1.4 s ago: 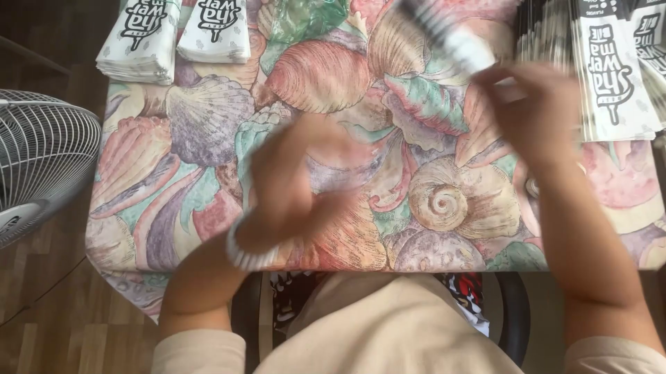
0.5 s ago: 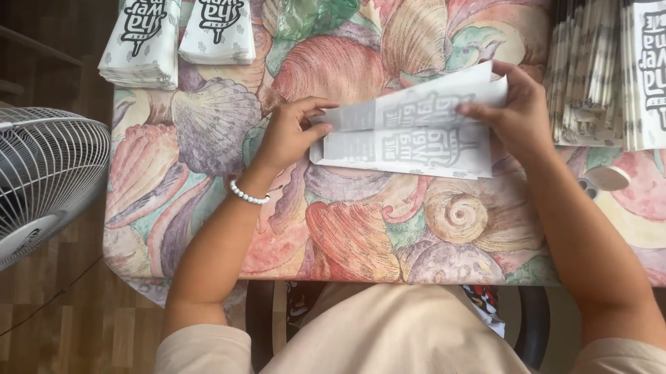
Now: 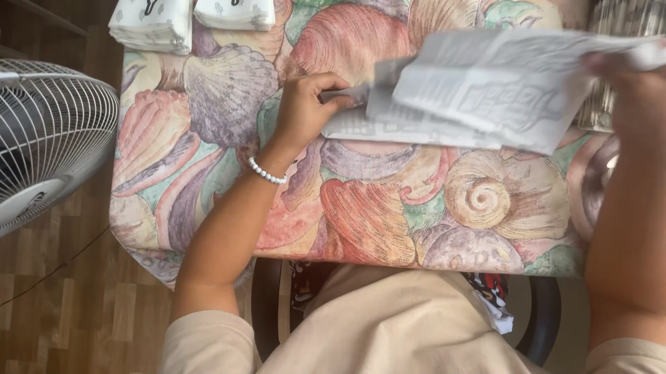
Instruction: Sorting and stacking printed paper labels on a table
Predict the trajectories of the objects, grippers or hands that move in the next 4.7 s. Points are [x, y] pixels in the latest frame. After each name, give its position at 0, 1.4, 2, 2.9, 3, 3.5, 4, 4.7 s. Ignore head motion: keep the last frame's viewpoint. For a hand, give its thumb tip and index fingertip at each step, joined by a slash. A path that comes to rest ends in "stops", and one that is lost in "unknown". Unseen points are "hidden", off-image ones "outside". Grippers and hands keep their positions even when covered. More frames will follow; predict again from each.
black and white printed paper wrapper: [432, 127] [426, 121] [411, 122] [426, 121] [427, 122] [436, 141] hidden hidden
black and white printed paper wrapper: [494, 75] [451, 80] [447, 79] [447, 79] [452, 82] [446, 115] [450, 124] [446, 130]
left hand: [357, 102]/[352, 93] [371, 99]/[359, 88] [379, 116]/[376, 109] [343, 106]/[356, 107] [342, 107]/[356, 98] [402, 158]/[417, 104] [389, 149]/[394, 123] [391, 142]/[405, 136]
right hand: [591, 59]/[594, 51] [506, 119]/[496, 95] [425, 133]/[423, 127] [442, 130]/[446, 131] [440, 138]/[449, 110] [459, 139]/[446, 110] [625, 58]/outside [640, 42]/[661, 50]

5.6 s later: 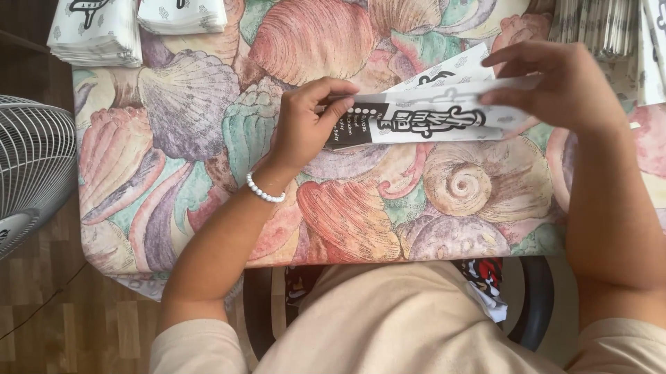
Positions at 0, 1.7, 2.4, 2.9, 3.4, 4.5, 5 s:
black and white printed paper wrapper: hidden [420, 91] [415, 103] [436, 89] [391, 73] hidden hidden
black and white printed paper wrapper: hidden [561, 68] [567, 53] [574, 35] outside [441, 106] [423, 126]
black and white printed paper wrapper: hidden hidden hidden hidden hidden [422, 148] [409, 170]
left hand: [352, 104]/[357, 91] [366, 146]/[358, 127] [395, 134]/[407, 72] [401, 109]/[422, 76] outside [435, 93]/[431, 59] [401, 113]/[392, 92]
right hand: [483, 104]/[486, 69] [649, 58]/[624, 60] unknown

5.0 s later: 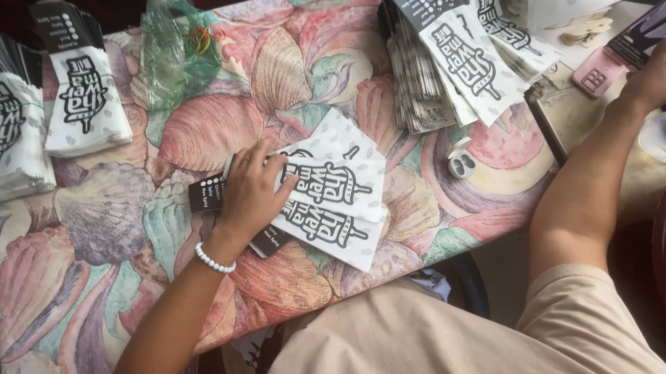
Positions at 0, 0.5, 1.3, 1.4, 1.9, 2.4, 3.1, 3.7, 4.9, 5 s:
black and white printed paper wrapper: [317, 183] [314, 194] [336, 194] [332, 183] [343, 174] [345, 187] [335, 155] [336, 128] stops
black and white printed paper wrapper: [317, 221] [311, 238] [317, 239] [312, 224] [346, 213] [336, 217] [323, 180] [324, 157] [314, 150] [316, 148]
black and white printed paper wrapper: hidden hidden [337, 267] [369, 234] [369, 234] [369, 234] [369, 234] [369, 234] [355, 204] [332, 197]
left hand: [296, 177]/[284, 163] [302, 234]/[288, 177] [311, 268]/[294, 178] [299, 253]/[281, 172] [314, 229]/[290, 186] [351, 311]/[357, 262] [273, 212]/[273, 187] [255, 177]/[253, 139] [342, 258]/[360, 223] [316, 247]/[344, 218]

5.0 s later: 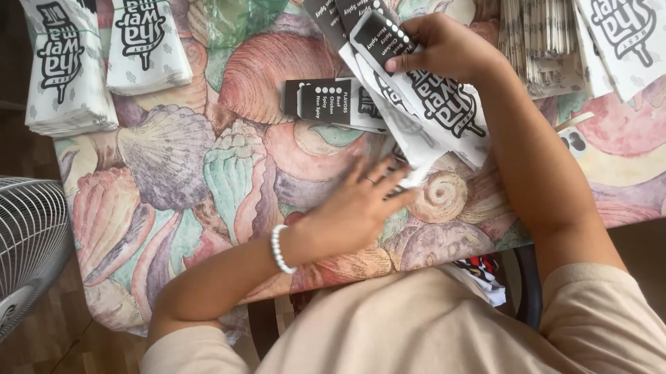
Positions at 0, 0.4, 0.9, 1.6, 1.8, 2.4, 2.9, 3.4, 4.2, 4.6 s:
black and white printed paper wrapper: [427, 85] [435, 92] [442, 91] [399, 112] [400, 114] [412, 105] [414, 104] [419, 109] [390, 92] [388, 84]
black and white printed paper wrapper: [393, 106] [403, 112] [409, 111] [403, 152] [398, 148] [396, 142] [388, 138] hidden hidden hidden
black and white printed paper wrapper: [408, 166] [372, 134] [360, 103] hidden hidden hidden hidden hidden hidden hidden
left hand: [384, 220]/[419, 192] [361, 182]/[356, 164] [331, 135]/[326, 106] [350, 132]/[334, 81] [349, 138]/[322, 94] [352, 116]/[345, 82] [343, 116]/[330, 109] [352, 134]/[341, 114] [335, 136]/[333, 68] [349, 121]/[346, 73]
right hand: [387, 71]/[391, 63] [398, 78]/[398, 69] [402, 86]/[410, 66] [365, 137]/[364, 59] [399, 171]/[402, 92] [382, 128]/[372, 115] [390, 112]/[376, 105] [371, 148]/[368, 133] [419, 143]/[433, 37] [410, 141]/[402, 56]

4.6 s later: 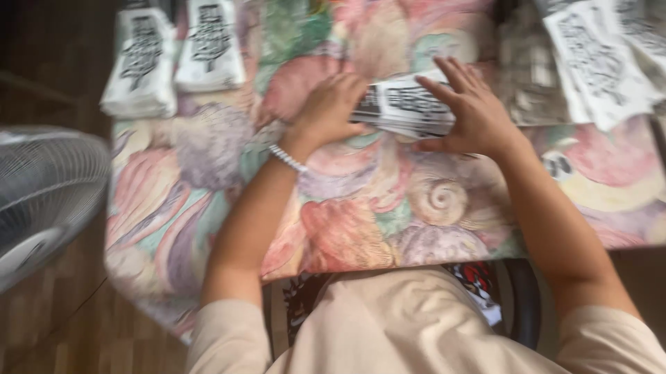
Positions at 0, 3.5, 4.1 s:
black and white printed paper wrapper: hidden [574, 70] [578, 48]
left hand: [369, 130]/[371, 90] [235, 269]/[239, 253] [380, 120]/[389, 92]
right hand: [420, 150]/[419, 79] [486, 63]/[530, 23] [553, 30]/[537, 59]

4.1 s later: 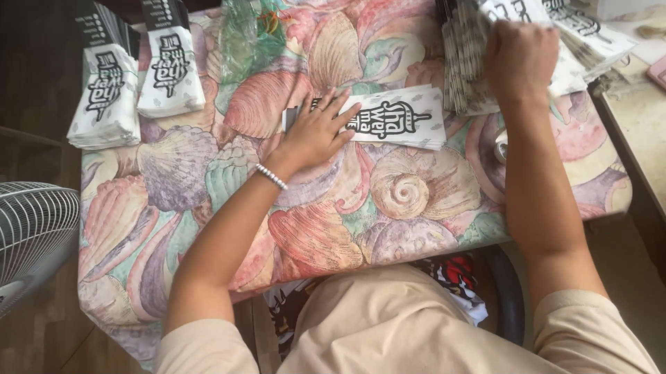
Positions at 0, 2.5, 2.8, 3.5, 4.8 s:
black and white printed paper wrapper: [536, 42] [367, 136] [362, 127] [352, 130] [355, 114]
black and white printed paper wrapper: hidden [457, 85] [442, 90] [383, 106] [382, 97]
left hand: [356, 131]/[362, 103] [301, 132]/[302, 129] [318, 156]/[317, 155] [353, 117]/[359, 87] [375, 154]/[380, 110]
right hand: [510, 27]/[500, 56] [550, 64]/[539, 47] unknown

